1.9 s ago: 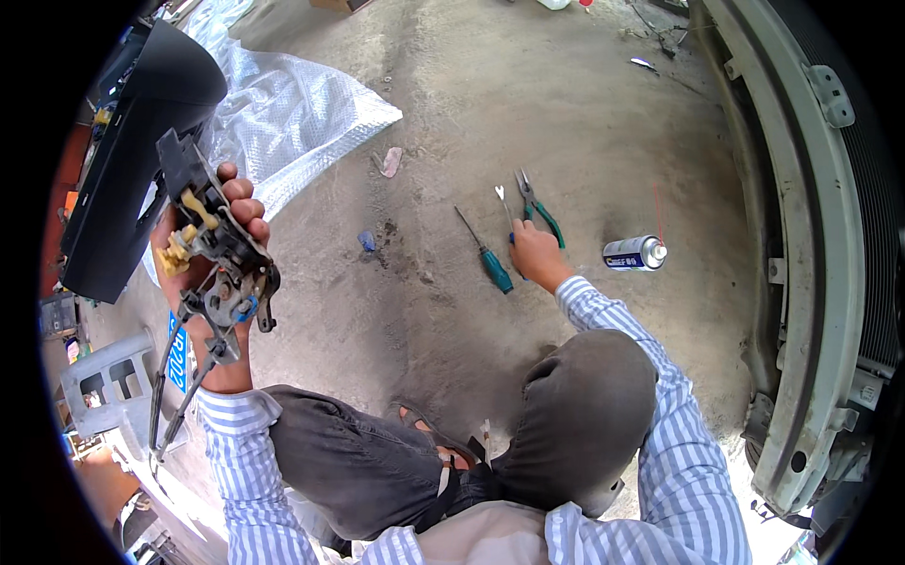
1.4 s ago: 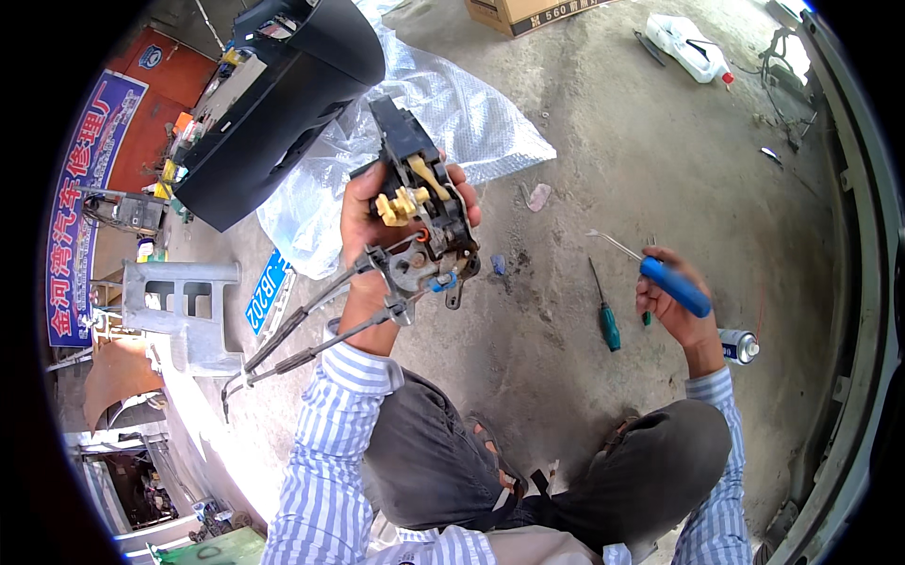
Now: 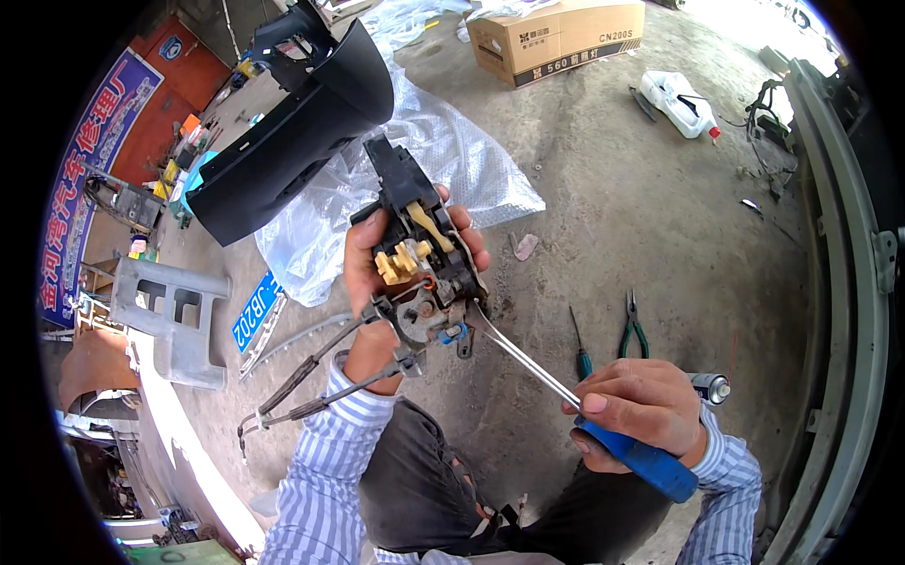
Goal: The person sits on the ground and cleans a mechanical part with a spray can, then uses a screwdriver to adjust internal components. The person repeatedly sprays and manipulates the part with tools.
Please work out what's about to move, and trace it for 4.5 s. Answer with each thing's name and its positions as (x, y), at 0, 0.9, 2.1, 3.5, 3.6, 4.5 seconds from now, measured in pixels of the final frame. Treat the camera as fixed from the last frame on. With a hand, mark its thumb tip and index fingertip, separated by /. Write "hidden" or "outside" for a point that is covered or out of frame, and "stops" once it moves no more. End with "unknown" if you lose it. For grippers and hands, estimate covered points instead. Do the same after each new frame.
car door latch assembly with cables: (421, 254) (431, 266) (441, 257) (452, 256) (438, 268) (481, 297)
blue-handled forked pry tool: (594, 424) (626, 401) (604, 436) (611, 378) (611, 378) hidden
left hand: (363, 212)/(440, 187) (368, 217)/(460, 194) (374, 213)/(461, 190) (414, 226)/(479, 228) (406, 228)/(471, 229) (454, 269)/(494, 272)
right hand: (567, 429)/(577, 399) (602, 419)/(608, 384) (578, 444)/(593, 425) (599, 312)/(602, 300) (580, 320)/(584, 295) (505, 376)/(525, 336)

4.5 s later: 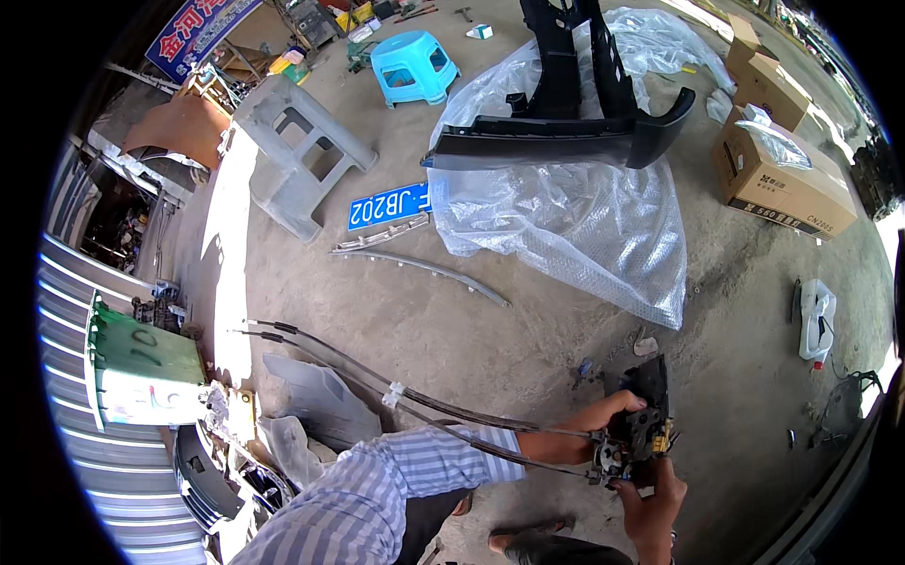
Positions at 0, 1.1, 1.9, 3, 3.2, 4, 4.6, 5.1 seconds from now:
car door latch assembly with cables: (636, 428) (212, 9) outside outside outside outside outside outside
left hand: (638, 400)/(654, 419) (214, 23)/(233, 11) outside outside outside outside outside outside
right hand: (611, 480)/(638, 467) (164, 11)/outside outside outside outside (444, 0)/(443, 0) outside outside

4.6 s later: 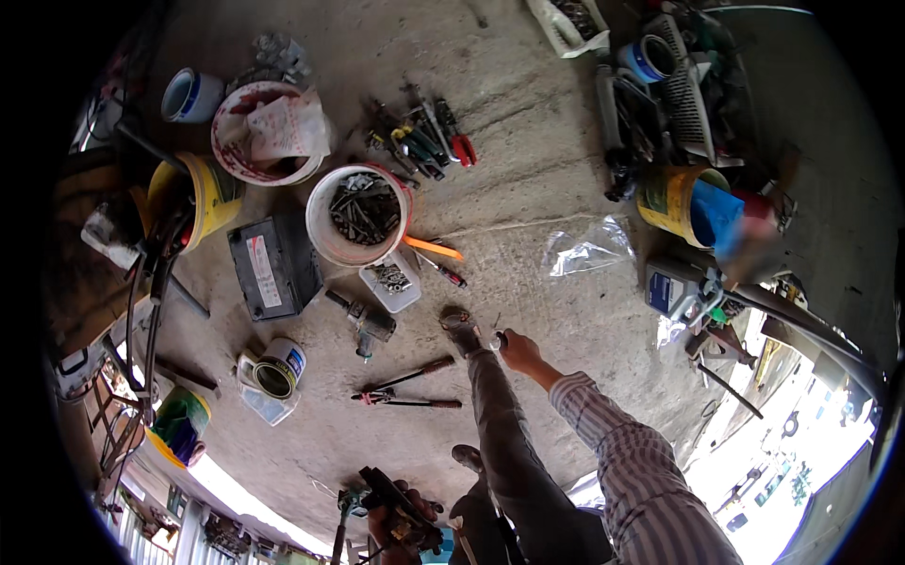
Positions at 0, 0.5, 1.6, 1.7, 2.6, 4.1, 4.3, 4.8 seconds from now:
car door latch assembly with cables: (403, 514) (426, 551) (726, 528) (736, 508) (735, 439) (708, 493) (685, 523) outside
black and blue screwdriver: (499, 336) (524, 482) (747, 538) (744, 522) hidden hidden hidden hidden
small oil can with green spout: hidden hidden hidden hidden hidden (736, 398) (720, 428) (634, 497)
left hand: (372, 508)/(400, 486) (421, 542)/(442, 516) (737, 523)/(732, 516) (744, 504)/(739, 498) (735, 431)/(738, 424) (701, 497)/(709, 488) (680, 527)/(687, 520) outside
right hand: (494, 345)/(499, 338) (515, 488)/(500, 484) (733, 527)/(732, 521) (732, 516)/(730, 511) (739, 388)/(741, 375) (750, 397)/(748, 387) (733, 425)/(732, 417) (633, 502)/(631, 497)

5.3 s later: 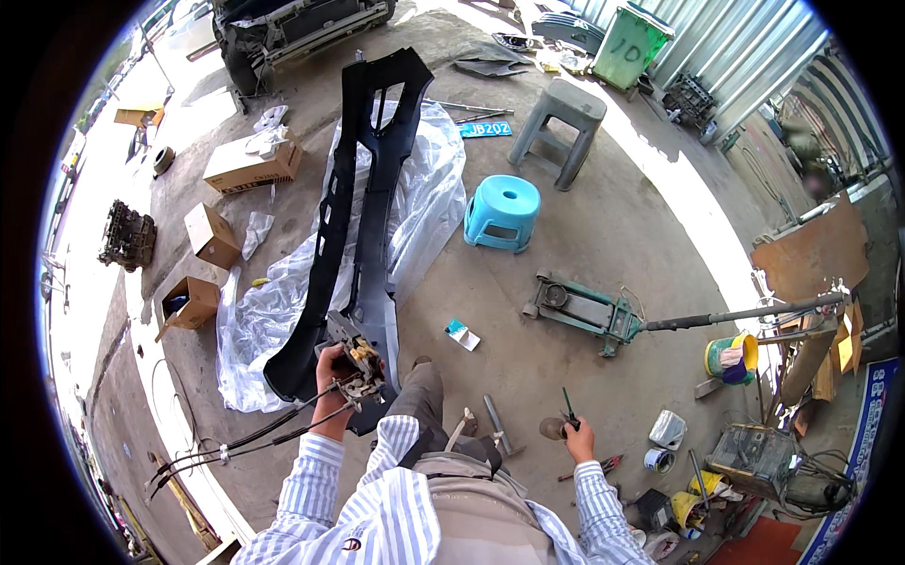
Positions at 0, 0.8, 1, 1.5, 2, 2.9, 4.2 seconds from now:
car door latch assembly with cables: (356, 362) (380, 79) (406, 52) (437, 5) (416, 13) (389, 27) (371, 34)
small oil can with green spout: (556, 427) (532, 184) (533, 151) (528, 44) (528, 43) (406, 35) (399, 43)
left hand: (337, 345)/(361, 343) (369, 71)/(384, 75) (395, 44)/(408, 47) (427, 1)/(435, 5) (407, 11)/(412, 14) (382, 26)/(386, 29) (365, 34)/(370, 33)
right hand: (567, 424)/(576, 417) (542, 183)/(546, 186) (541, 148)/(545, 151) (536, 46)/(538, 48) (534, 41)/(536, 43) (409, 37)/(408, 38) (392, 19)/(389, 21)

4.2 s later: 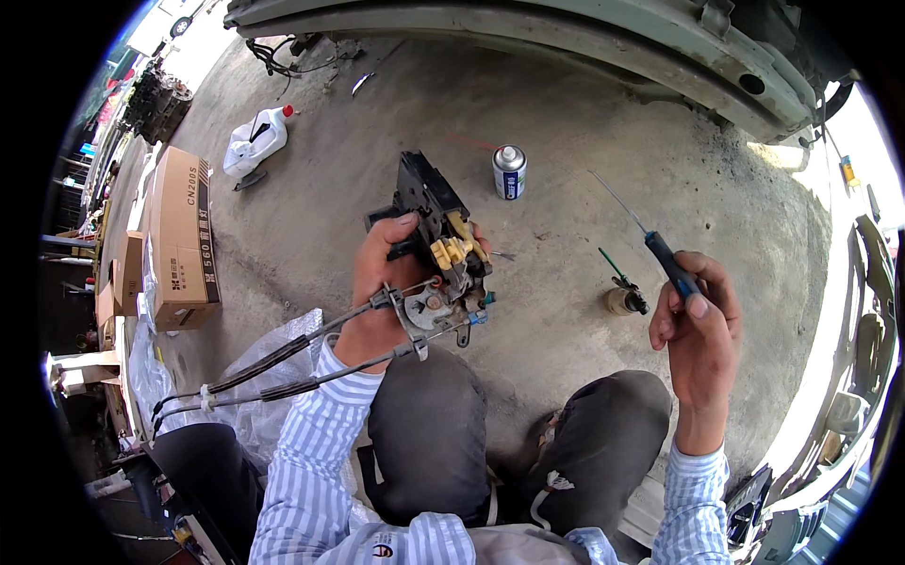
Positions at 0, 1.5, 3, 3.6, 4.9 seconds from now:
car door latch assembly with cables: (441, 251) (387, 308) (412, 307) stops
black and blue screwdriver: (656, 246) (488, 401) (505, 391) (505, 374) (507, 399)
left hand: (398, 216)/(466, 213) (357, 277)/(406, 267) (377, 277)/(423, 280) (372, 280)/(419, 283) (372, 283)/(421, 283)
right hand: (689, 294)/(670, 257) (497, 421)/(477, 381) (498, 406)/(482, 371) (503, 389)/(481, 369) (506, 410)/(484, 385)

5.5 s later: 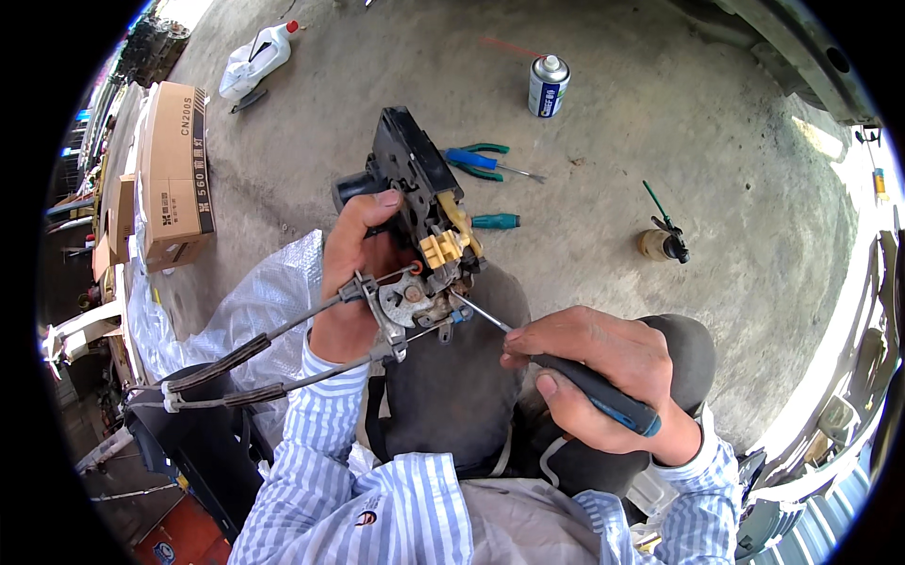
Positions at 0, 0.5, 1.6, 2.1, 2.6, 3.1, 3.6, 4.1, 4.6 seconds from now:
car door latch assembly with cables: (423, 229) (422, 230) (426, 229) (422, 236) (425, 242) (405, 231) (412, 222) (463, 209) (483, 205)
black and blue screwdriver: (554, 362) (555, 363) (563, 346) (548, 374) (564, 391) (599, 404) (591, 410) (619, 329) (647, 322)
left hand: (379, 192)/(445, 199) (375, 191)/(440, 196) (382, 192)/(446, 197) (381, 195)/(449, 189) (386, 199)/(454, 196) (342, 189)/(447, 181) (351, 183)/(464, 168) (406, 171)/(486, 173) (428, 162)/(507, 173)
right hand: (554, 373)/(525, 342) (548, 372)/(522, 341) (553, 358)/(525, 331) (550, 390)/(516, 358) (556, 397)/(534, 366) (588, 421)/(578, 383) (583, 424)/(566, 383) (631, 337)/(590, 316) (621, 313)/(603, 316)

